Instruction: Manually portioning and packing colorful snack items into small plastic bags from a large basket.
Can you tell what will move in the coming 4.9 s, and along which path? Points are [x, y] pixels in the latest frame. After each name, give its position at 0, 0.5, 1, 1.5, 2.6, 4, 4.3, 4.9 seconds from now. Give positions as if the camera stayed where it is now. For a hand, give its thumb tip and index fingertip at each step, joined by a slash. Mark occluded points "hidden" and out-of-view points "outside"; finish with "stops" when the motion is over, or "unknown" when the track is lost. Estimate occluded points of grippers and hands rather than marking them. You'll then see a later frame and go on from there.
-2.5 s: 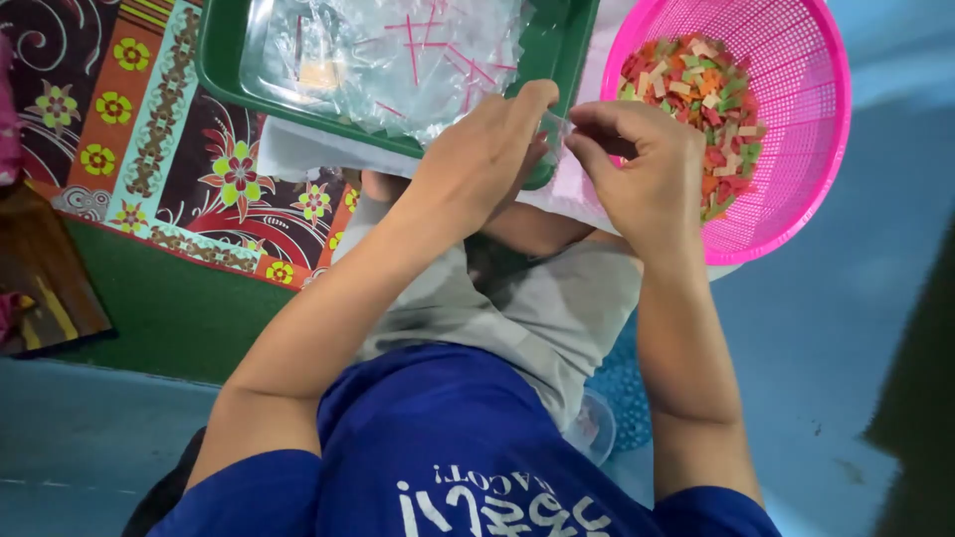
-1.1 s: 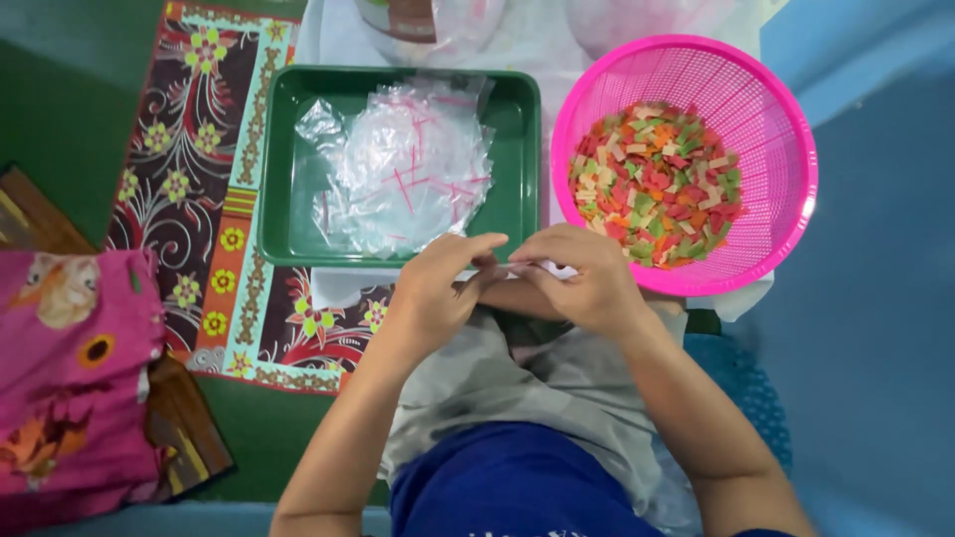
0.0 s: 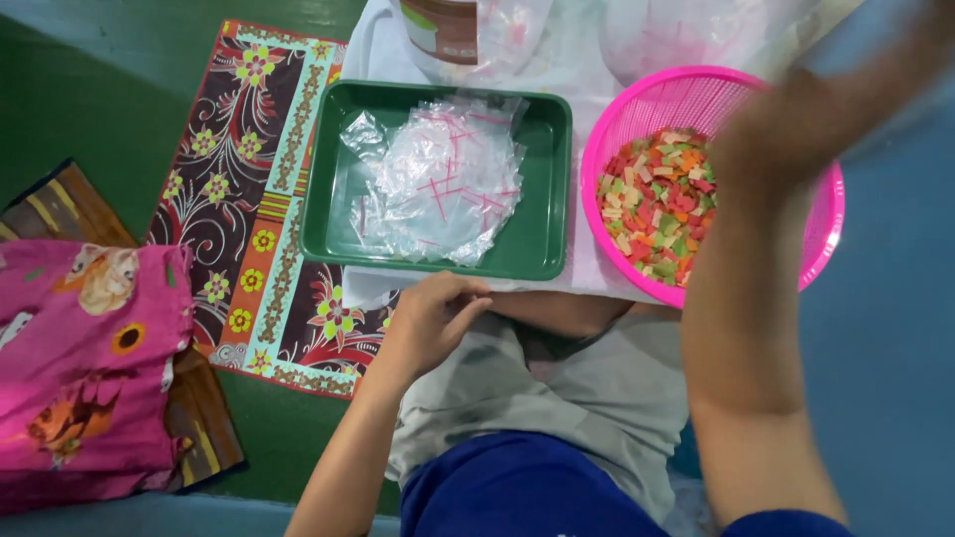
small clear zip bag: hidden [376, 226] [365, 233] [371, 284] [538, 363] [539, 321] [537, 336] [528, 313]
left hand: [482, 305]/[484, 292] [392, 273]/[389, 255] [352, 240]/[346, 233] [363, 276]/[369, 268] [523, 369]/[530, 361] [531, 355]/[530, 337] [528, 353]/[528, 356] [500, 336]/[512, 328]
right hand: [838, 91]/[899, 65] [511, 398]/[496, 377] [523, 384]/[516, 348] [465, 333]/[482, 305] [548, 366]/[545, 357] [540, 349]/[540, 338] [543, 345]/[545, 344] [593, 299]/[595, 285]

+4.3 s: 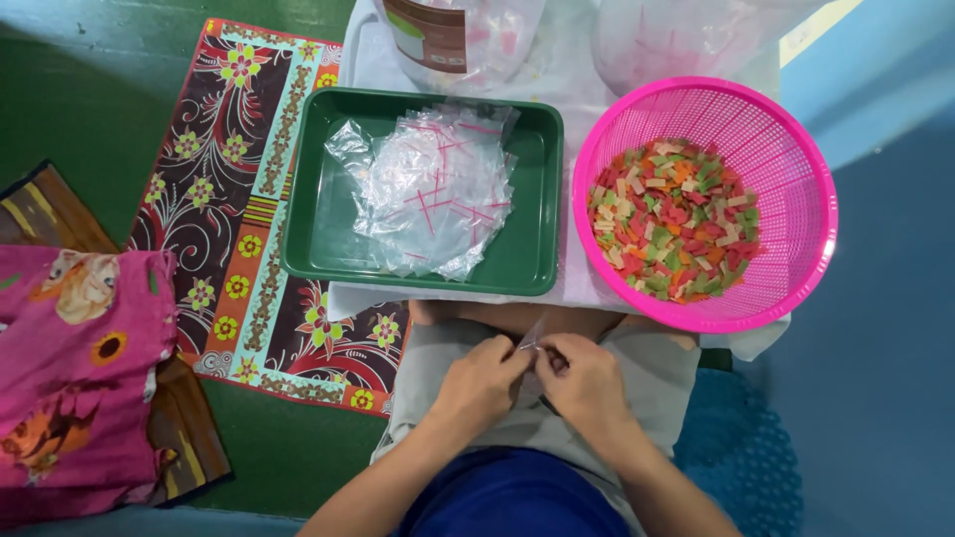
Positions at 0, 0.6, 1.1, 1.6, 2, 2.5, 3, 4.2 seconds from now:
small clear zip bag: [531, 340] [520, 319] [488, 276] [480, 264] [493, 251] [530, 249] [523, 249] [524, 257]
orange snack piece: hidden hidden hidden hidden [641, 213] [545, 239] hidden hidden
left hand: [522, 357]/[522, 360] [492, 343]/[504, 334] [472, 300]/[473, 287] [462, 285]/[462, 277] [480, 268]/[485, 259] [520, 268]/[520, 240] [517, 264]/[510, 241] [522, 273]/[509, 274]
right hand: [537, 349]/[540, 347] [588, 303]/[590, 289] [613, 244]/[605, 208] [629, 224]/[628, 204] [644, 224]/[640, 204] [554, 245]/[547, 222] [600, 213]/[595, 198] [529, 287]/[542, 244]

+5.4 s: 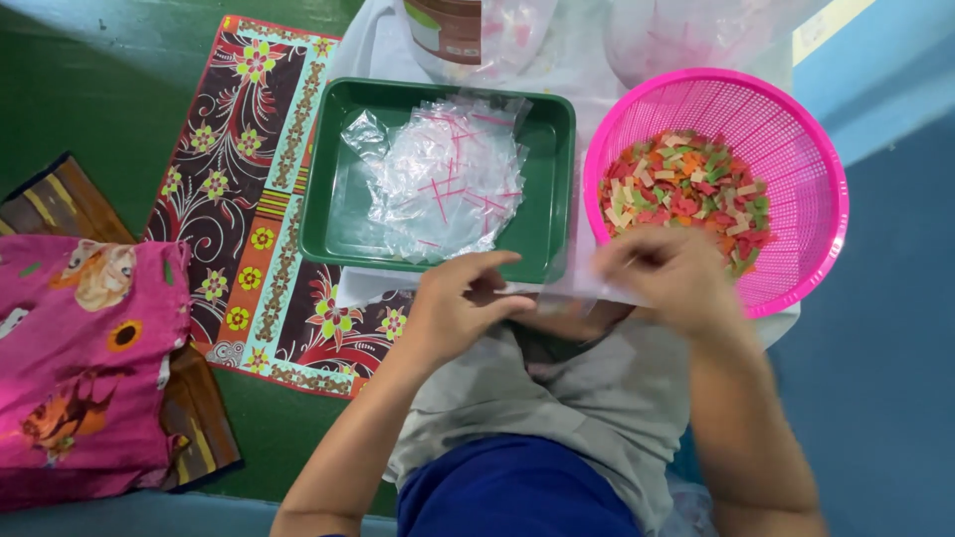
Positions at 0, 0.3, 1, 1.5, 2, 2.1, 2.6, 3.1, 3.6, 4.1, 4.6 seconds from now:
small clear zip bag: [364, 136] [364, 136] [354, 136] [340, 136] [517, 330] [532, 336] [559, 341] [554, 325] [534, 330] [547, 336] [578, 335]
left hand: [526, 304]/[517, 267] [470, 310]/[470, 293] [352, 171]/[357, 151] [324, 163]/[323, 154] [493, 350]/[489, 343] [508, 362]/[501, 352] [530, 362]/[535, 315] [518, 343]/[522, 338] [529, 370]/[526, 364] [533, 368]/[533, 364] [550, 361]/[539, 359]

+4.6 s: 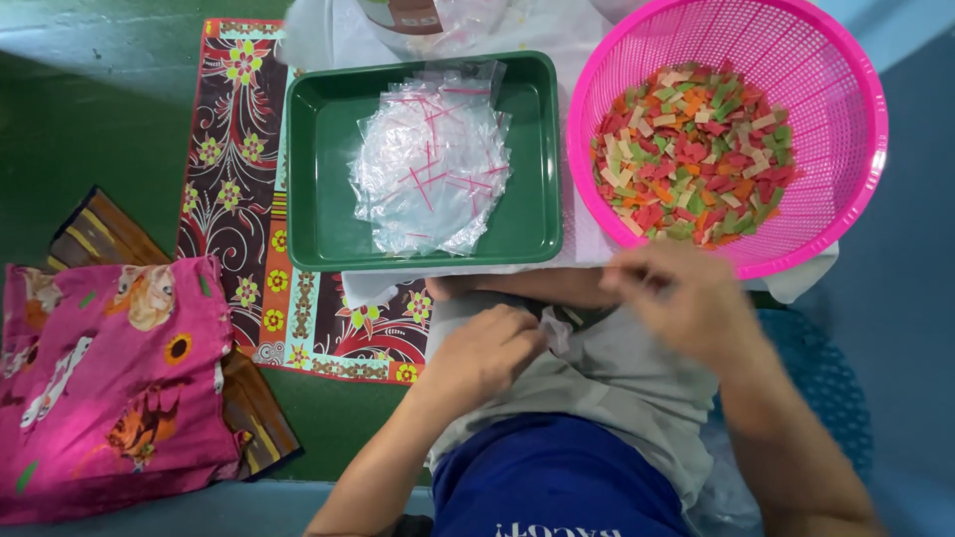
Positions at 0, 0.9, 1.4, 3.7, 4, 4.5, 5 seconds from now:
small clear zip bag: [555, 330] [528, 317] [500, 218] hidden hidden hidden hidden
small clear zip bag: hidden hidden hidden hidden hidden [361, 171] [344, 194]
small snack strip: hidden [669, 172] [559, 208] hidden hidden hidden hidden
left hand: [548, 344]/[537, 341] [515, 334]/[515, 325] [498, 227]/[487, 203] [511, 344]/[513, 327] [457, 338]/[456, 319] [373, 182]/[351, 167] [336, 203]/[328, 201]
right hand: [612, 282]/[610, 267] [677, 188]/[676, 167] [575, 215]/[576, 191] [670, 0]/outside [498, 324]/[484, 310] [528, 288]/[537, 246] [504, 322]/[500, 276]

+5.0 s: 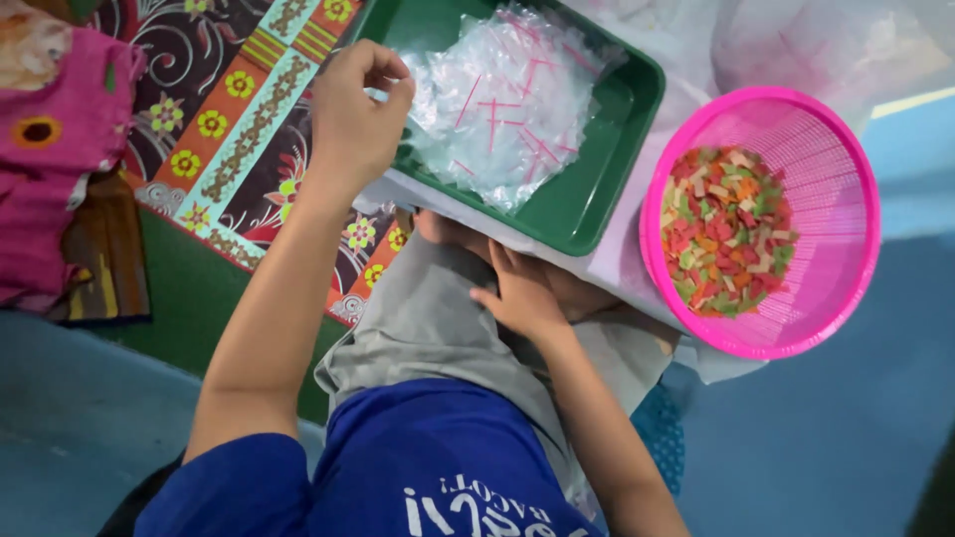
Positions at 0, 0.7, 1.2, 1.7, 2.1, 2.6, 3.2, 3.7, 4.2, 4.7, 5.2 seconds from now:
small clear zip bag: [422, 87] [559, 345] [545, 330] [559, 315] [539, 310] [536, 302] [540, 298] [526, 309] [558, 333] [538, 279] [537, 265]
left hand: [406, 90]/[401, 82] [557, 363]/[561, 321] [532, 331]/[547, 323] [533, 333]/[535, 326] [528, 340]/[528, 338] [526, 313]/[515, 325] [531, 319]/[523, 317] [521, 327]/[522, 325] [540, 344]/[548, 334] [517, 291]/[531, 276] [519, 278]/[528, 265]
right hand: [475, 294]/[491, 248] [582, 330]/[589, 325] [540, 332]/[551, 315] [534, 339]/[555, 335] [541, 332]/[547, 328] [527, 317]/[532, 316] [527, 316]/[531, 310] [531, 323]/[536, 329] [585, 337]/[591, 335] [666, 265]/[685, 231] [717, 255]/[719, 234]

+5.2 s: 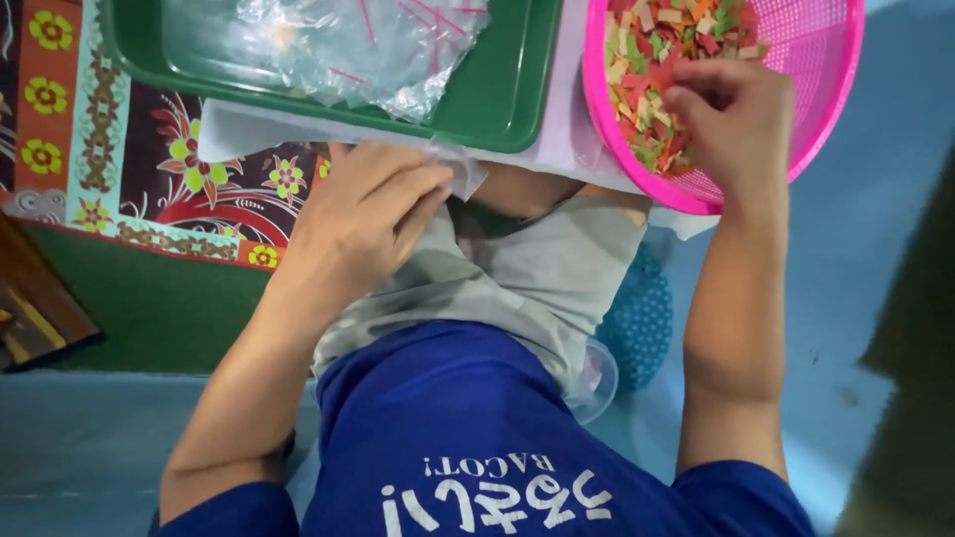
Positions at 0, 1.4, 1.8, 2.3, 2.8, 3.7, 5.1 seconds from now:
small clear zip bag: [457, 169] [499, 118] [518, 211] [514, 252] [561, 217] hidden hidden
red snack piece: [668, 78] hidden hidden hidden [555, 231] hidden hidden
left hand: [441, 191]/[445, 172] [484, 137]/[488, 87] [509, 213]/[506, 204] [507, 252]/[513, 234] [499, 245]/[493, 202] [419, 210]/[425, 200] [441, 179]/[441, 183]
right hand: [674, 97]/[671, 70] [527, 131]/[534, 80] [520, 220]/[525, 196] [514, 252]/[516, 246] [625, 196]/[615, 208] [467, 258]/[456, 232] [494, 261]/[517, 185]

